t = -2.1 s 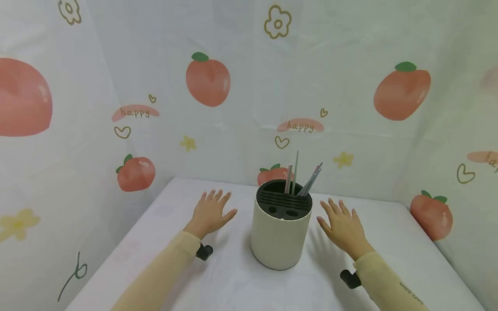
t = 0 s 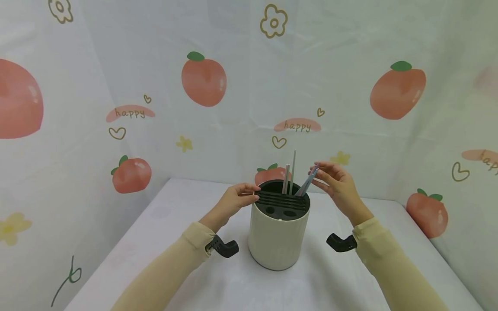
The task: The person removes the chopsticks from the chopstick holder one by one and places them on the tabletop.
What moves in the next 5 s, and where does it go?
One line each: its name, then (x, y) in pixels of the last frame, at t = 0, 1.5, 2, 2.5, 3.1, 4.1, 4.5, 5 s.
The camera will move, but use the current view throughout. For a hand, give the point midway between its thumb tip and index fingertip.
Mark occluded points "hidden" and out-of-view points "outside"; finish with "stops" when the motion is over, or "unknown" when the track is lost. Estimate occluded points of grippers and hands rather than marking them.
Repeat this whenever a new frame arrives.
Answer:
purple chopstick: (309, 180) (353, 132) (351, 210) (325, 256) (323, 261) stops
right hand: (316, 170) (381, 101) (357, 168) (320, 217) (315, 227) (315, 224) (322, 182) (313, 180)

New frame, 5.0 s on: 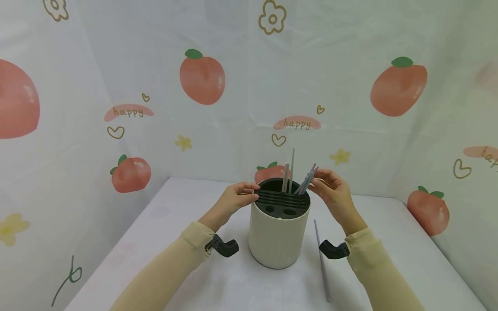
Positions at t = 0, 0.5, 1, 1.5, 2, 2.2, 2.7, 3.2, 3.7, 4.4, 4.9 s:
purple chopstick: (309, 180) (309, 180) (311, 176) (346, 143) (349, 196) (341, 224) (335, 256) (332, 259) stops
right hand: (313, 178) (310, 180) (314, 173) (363, 122) (355, 165) (342, 193) (327, 226) (324, 232) (323, 234) (323, 201) (314, 182)

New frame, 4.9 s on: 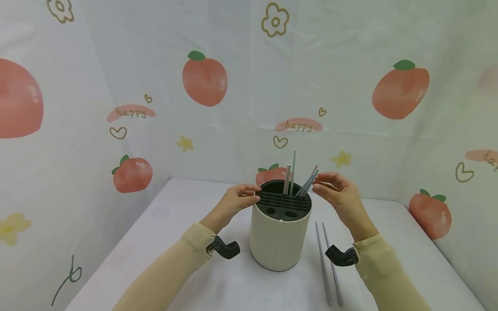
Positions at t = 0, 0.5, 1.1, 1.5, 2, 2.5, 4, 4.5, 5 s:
blue chopstick: (308, 181) (308, 181) (325, 163) (378, 150) (355, 233) (344, 259) (339, 264) stops
right hand: (315, 183) (308, 187) (334, 155) (396, 131) (356, 202) (340, 232) (334, 237) (330, 196) (313, 183)

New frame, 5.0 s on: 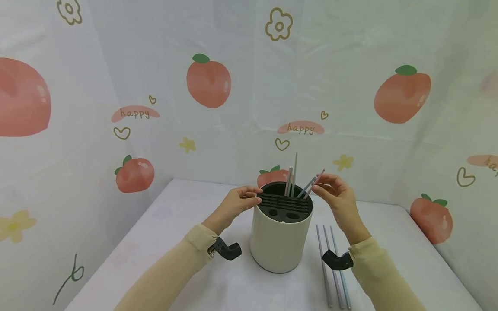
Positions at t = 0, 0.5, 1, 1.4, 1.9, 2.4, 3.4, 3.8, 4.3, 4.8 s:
pink chopstick: (314, 184) (314, 183) (337, 160) (368, 181) (354, 254) (349, 266) stops
right hand: (315, 185) (312, 185) (352, 145) (384, 159) (348, 224) (342, 240) (340, 244) (342, 238) (334, 188) (312, 180)

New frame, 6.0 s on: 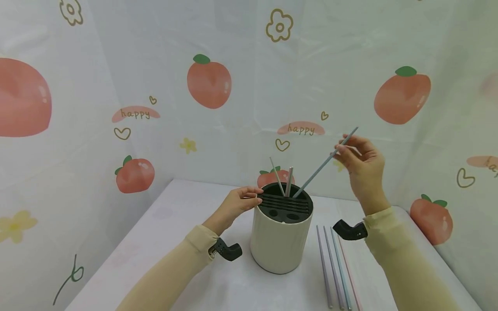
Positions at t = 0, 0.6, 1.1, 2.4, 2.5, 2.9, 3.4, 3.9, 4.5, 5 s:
blue chopstick: (325, 162) (364, 198) (361, 263) (355, 270) stops
pale green chopstick: (289, 183) (289, 183) (289, 183) (289, 183) (289, 183) (289, 183) (289, 183) (289, 183) (290, 183) (313, 166)
right hand: (339, 144) (375, 171) (355, 231) (347, 246) (347, 246) (347, 242) (335, 192) (298, 178) (289, 184) (320, 154)

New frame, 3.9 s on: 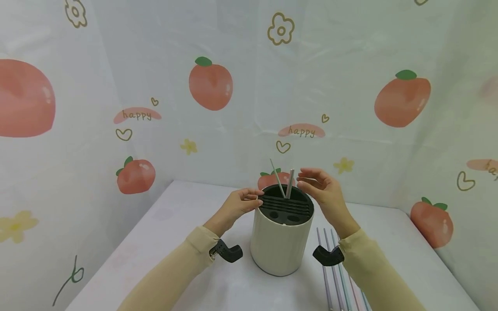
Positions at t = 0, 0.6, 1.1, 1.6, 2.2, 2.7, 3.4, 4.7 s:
pale green chopstick: (291, 184) (291, 184) (314, 167) (363, 175) (371, 261) (366, 272) stops
right hand: (299, 179) (289, 186) (321, 155) (378, 149) (363, 232) (358, 249) (355, 253) (329, 183)

